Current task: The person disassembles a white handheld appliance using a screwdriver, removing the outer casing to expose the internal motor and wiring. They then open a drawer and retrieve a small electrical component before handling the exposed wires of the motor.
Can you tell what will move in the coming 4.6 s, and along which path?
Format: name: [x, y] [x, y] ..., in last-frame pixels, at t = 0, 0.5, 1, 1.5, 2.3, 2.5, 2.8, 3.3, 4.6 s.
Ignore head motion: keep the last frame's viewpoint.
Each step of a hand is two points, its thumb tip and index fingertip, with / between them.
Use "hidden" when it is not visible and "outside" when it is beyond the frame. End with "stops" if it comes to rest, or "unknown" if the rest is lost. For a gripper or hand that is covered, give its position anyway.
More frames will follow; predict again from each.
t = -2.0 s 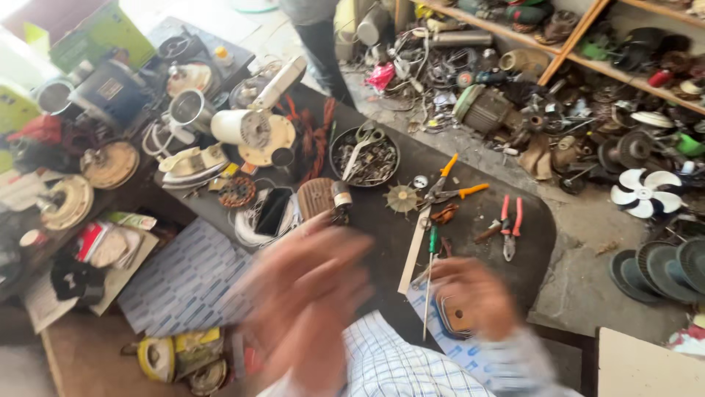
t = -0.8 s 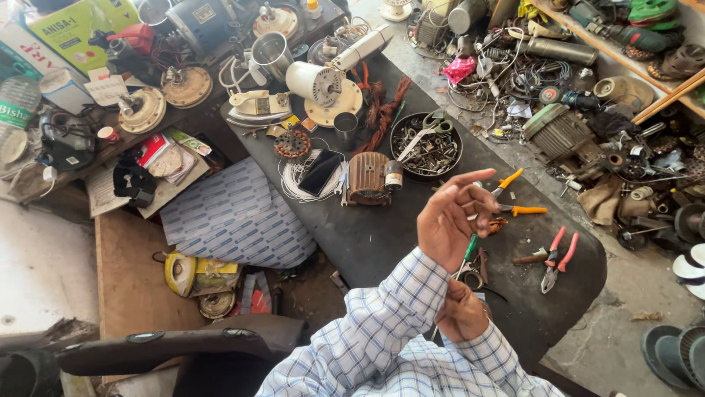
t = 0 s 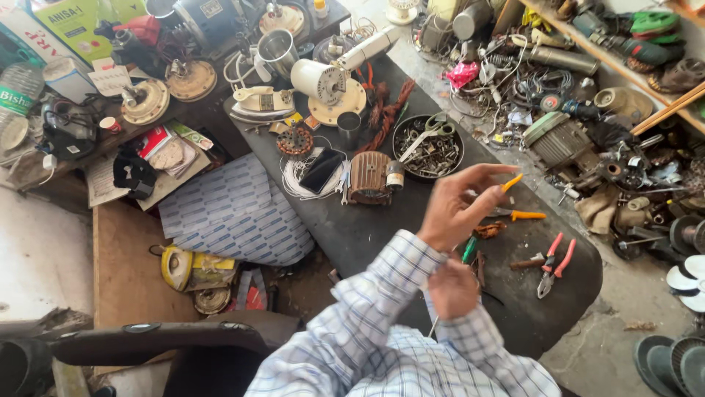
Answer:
left hand: [493, 194]/[506, 173] [410, 174]/[408, 174] [332, 159]/[333, 159] [343, 155]/[343, 154] [531, 281]/[551, 282] [534, 300]/[552, 295] [531, 312]/[545, 293] [540, 290]/[536, 282] [564, 300]/[535, 249]
right hand: [458, 255]/[440, 247] [390, 243]/[402, 206] [326, 314]/[283, 283] [331, 330]/[276, 286] [561, 261]/[573, 238] [642, 267]/[619, 251] [557, 233]/[544, 227] [608, 232]/[608, 220] [621, 219]/[622, 214]

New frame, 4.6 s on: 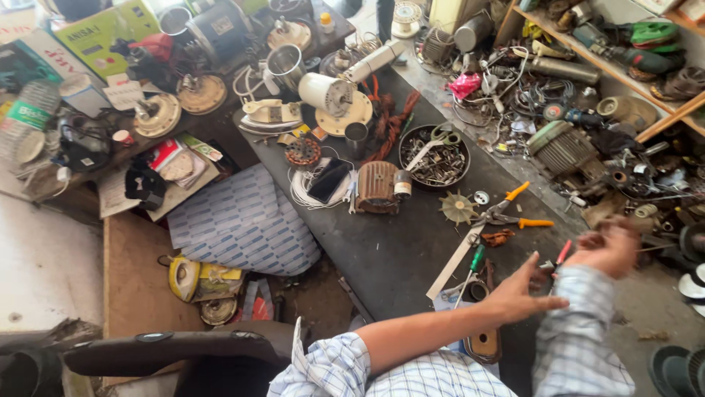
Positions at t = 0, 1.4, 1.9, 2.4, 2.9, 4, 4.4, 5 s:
white fan motor with arm and cord: [335, 89] [335, 89] [335, 89] [335, 89] [335, 89] [335, 89] [335, 89] outside
dark office chair: [187, 357] [187, 357] [187, 357] [170, 337] [177, 345] [176, 335] stops
left hand: [562, 307]/[533, 256] outside outside [253, 341]/[256, 291] [226, 300]/[220, 269] [278, 224]/[247, 204] [341, 124]/[310, 105] [335, 84]/[318, 103]
right hand: [618, 228]/[619, 222] [624, 238]/[625, 227] [523, 218]/[518, 209] [490, 298]/[487, 286] [476, 304]/[474, 294] [476, 318]/[477, 309] [453, 284]/[456, 276] [431, 198]/[435, 190]

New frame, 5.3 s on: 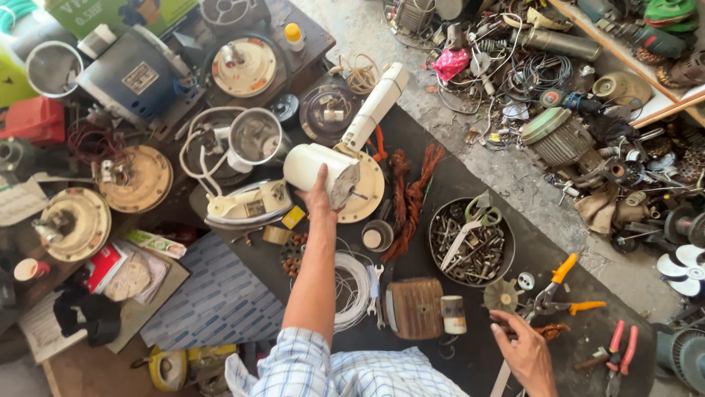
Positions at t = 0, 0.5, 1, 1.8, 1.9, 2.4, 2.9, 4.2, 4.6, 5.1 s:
white fan motor with arm and cord: [328, 168] [337, 177] [354, 225] outside outside outside outside outside outside outside
left hand: [325, 168]/[301, 180] [325, 180]/[312, 179] [325, 235]/[333, 229] [469, 387]/[465, 388] outside outside outside outside outside/[442, 377] outside/[435, 370]
right hand: [495, 326]/[496, 311] [447, 238]/[439, 230] [415, 201]/[407, 194] outside outside outside [538, 390]/[528, 380] [525, 392]/[515, 386] [522, 391]/[512, 387] outside

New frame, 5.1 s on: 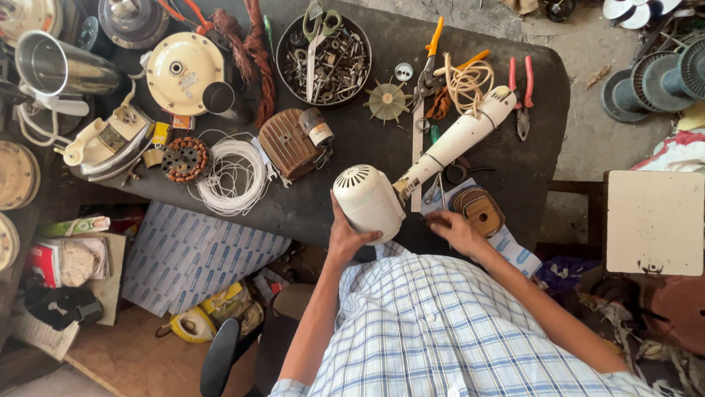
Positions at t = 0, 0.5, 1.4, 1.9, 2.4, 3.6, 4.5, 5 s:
white fan motor with arm and cord: [380, 198] [376, 187] [368, 175] [368, 175] [368, 175] [369, 232] [386, 189] [378, 195]
small green tester screwdriver: [269, 31] [269, 31] [269, 31] [269, 31] hidden [407, 281] [430, 243] [376, 205]
left hand: [380, 235]/[328, 189] [380, 225]/[328, 195] [331, 238]/[307, 206] [289, 287]/[276, 273] [296, 282]/[285, 263] [360, 253]/[332, 220] [372, 205]/[349, 179] [369, 215]/[347, 189]
right hand: [433, 226]/[427, 217] [435, 240]/[431, 227] [414, 172]/[410, 160] [286, 47]/[280, 35] [301, 37]/[301, 12] [409, 267]/[409, 261] [432, 227]/[458, 213] [379, 196]/[385, 167]

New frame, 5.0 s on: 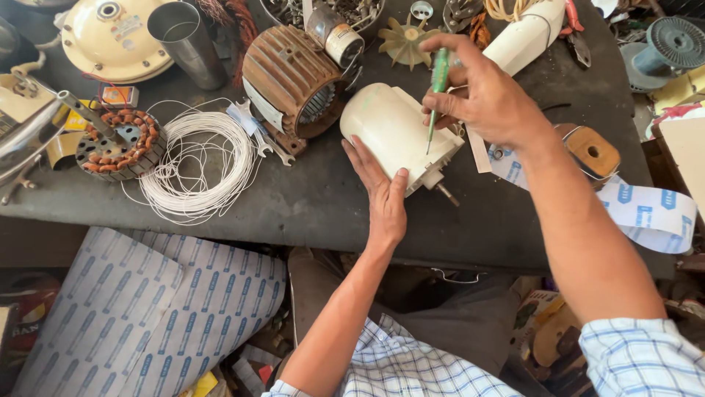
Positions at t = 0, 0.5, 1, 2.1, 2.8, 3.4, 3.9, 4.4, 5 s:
white fan motor with arm and cord: [408, 135] [406, 139] [438, 138] [440, 138] [436, 139] [438, 139] [441, 140] [442, 137] [439, 135]
small green tester screwdriver: [437, 90] [407, 115] [484, 147] [485, 138] [471, 149] [477, 162] [495, 202] [501, 224] [493, 147]
left hand: [401, 169]/[352, 138] [410, 170]/[352, 140] [445, 165]/[379, 115] [441, 165]/[392, 120] [439, 166]/[391, 122] [440, 165]/[394, 122] [441, 164]/[392, 121] stops
right hand: [425, 103]/[425, 51] [402, 134]/[384, 95] [464, 163]/[472, 119] [465, 149]/[472, 104] [456, 158]/[455, 112] [454, 171]/[462, 128] [476, 196]/[493, 180] [484, 214]/[512, 204] [475, 143]/[487, 96]

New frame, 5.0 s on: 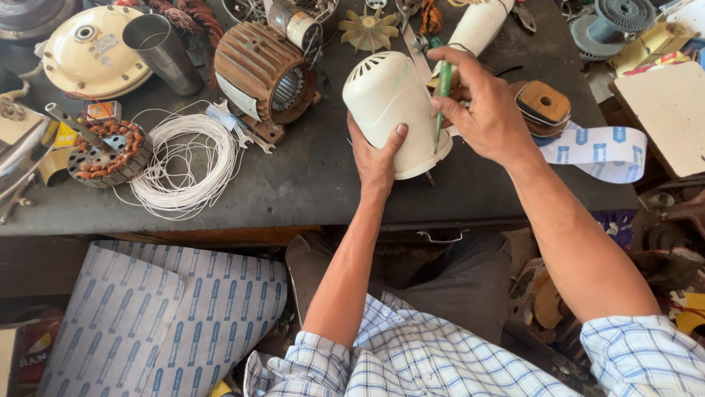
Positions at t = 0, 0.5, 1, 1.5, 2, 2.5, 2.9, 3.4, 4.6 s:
white fan motor with arm and cord: [405, 110] [406, 111] [406, 110] [381, 100] [378, 100] [381, 101] [380, 99] [388, 99] [406, 157]
small green tester screwdriver: [442, 97] [436, 102] [442, 105] [429, 81] [403, 79] [421, 78] [422, 77] [468, 16] [479, 203]
left hand: [405, 127]/[360, 101] [405, 127]/[362, 101] [405, 128]/[363, 100] [369, 107]/[333, 102] [384, 102]/[333, 98] [377, 98]/[341, 92] [373, 96]/[341, 94] [364, 94]/[339, 101] [385, 200]/[343, 184]
right hand: [429, 101]/[432, 58] [426, 113]/[426, 72] [429, 116]/[431, 75] [421, 78]/[429, 35] [398, 90]/[402, 43] [405, 90]/[422, 32] [406, 89]/[428, 31] [445, 26]/outside [444, 188]/[452, 172]

